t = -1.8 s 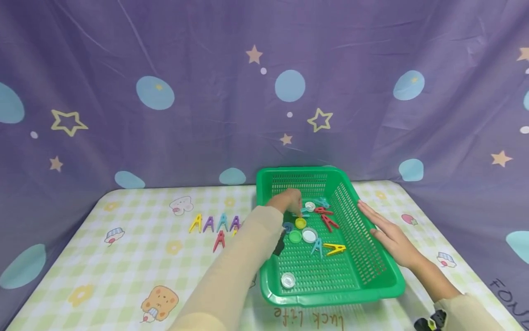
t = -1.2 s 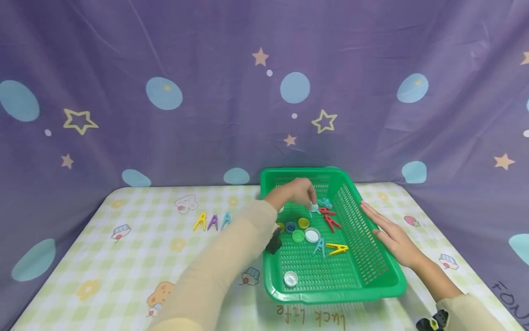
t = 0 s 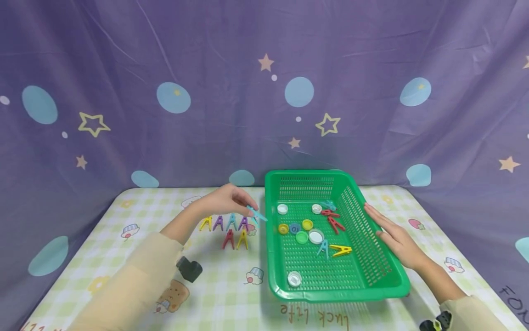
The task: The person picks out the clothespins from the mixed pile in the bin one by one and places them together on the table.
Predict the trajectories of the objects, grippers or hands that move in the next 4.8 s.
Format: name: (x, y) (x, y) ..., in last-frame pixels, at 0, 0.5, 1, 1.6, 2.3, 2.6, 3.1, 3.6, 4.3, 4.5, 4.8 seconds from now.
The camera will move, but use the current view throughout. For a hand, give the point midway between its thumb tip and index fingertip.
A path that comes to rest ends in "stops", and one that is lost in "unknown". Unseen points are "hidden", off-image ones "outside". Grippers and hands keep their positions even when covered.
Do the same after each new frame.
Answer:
light blue clothespin: (256, 215) (220, 239) stops
left hand: (249, 213) (216, 229) (213, 233) (214, 225) (256, 195) (283, 195) (311, 206) (328, 230) (323, 240) stops

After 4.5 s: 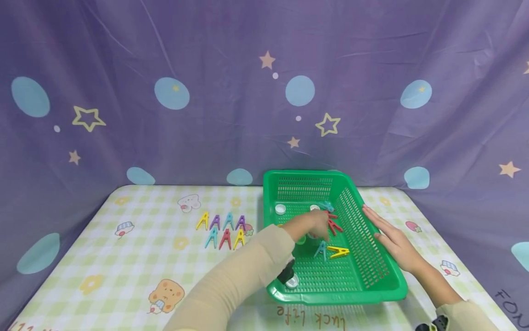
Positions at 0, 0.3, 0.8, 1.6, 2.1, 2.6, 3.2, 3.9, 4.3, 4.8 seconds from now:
light blue clothespin: (322, 249) (322, 249) (323, 252) (326, 254) (322, 237) (289, 232) (235, 230) (200, 239) stops
left hand: (320, 240) (318, 242) (323, 245) (326, 252) (317, 237) (285, 228) (229, 227) (193, 231) (191, 234) (190, 235)

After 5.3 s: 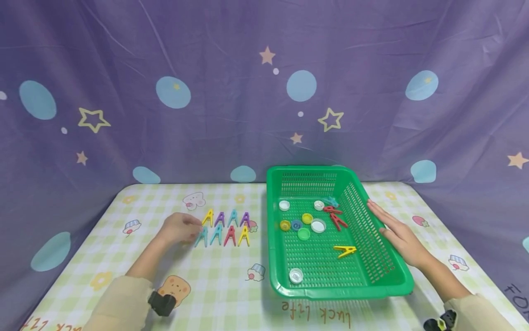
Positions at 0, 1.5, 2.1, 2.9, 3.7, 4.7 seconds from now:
yellow clothespin: (345, 250) (345, 250) (345, 250) (345, 250) (346, 250) (353, 237)
left hand: (194, 228) (277, 194) (319, 197) (347, 233) (341, 249) (346, 239)

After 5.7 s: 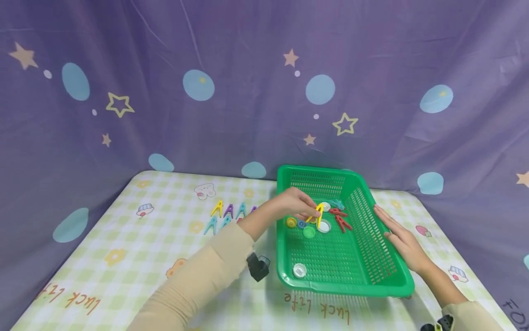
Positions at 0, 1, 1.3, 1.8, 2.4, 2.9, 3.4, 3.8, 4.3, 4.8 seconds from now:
yellow clothespin: (317, 215) (288, 216) (280, 218) (261, 225) (252, 244) (249, 249) stops
left hand: (313, 213) (284, 213) (276, 214) (257, 223) (247, 243) (244, 247) (243, 245) (256, 214) (289, 195) (316, 195)

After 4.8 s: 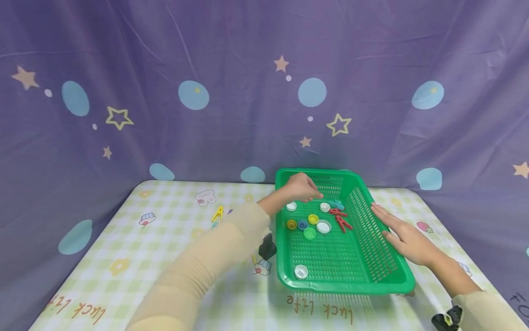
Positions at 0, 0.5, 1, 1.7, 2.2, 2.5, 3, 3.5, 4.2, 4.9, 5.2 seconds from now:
red clothespin: (343, 223) (343, 223) (343, 223) (347, 228) (348, 231) (347, 227) (344, 226) (331, 225) (296, 228) (255, 233) (241, 241)

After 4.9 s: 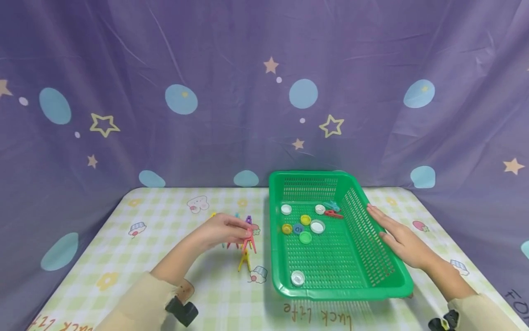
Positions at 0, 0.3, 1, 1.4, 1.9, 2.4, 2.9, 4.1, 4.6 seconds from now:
red clothespin: (249, 240) (236, 249) (230, 258) stops
red clothespin: (333, 214) (333, 214) (333, 214) (333, 214) (333, 214) (333, 214) (333, 214) (339, 216) (339, 232)
left hand: (247, 232) (234, 238) (228, 248) (227, 250) (226, 245) (241, 215) (279, 189) (329, 215) (332, 229)

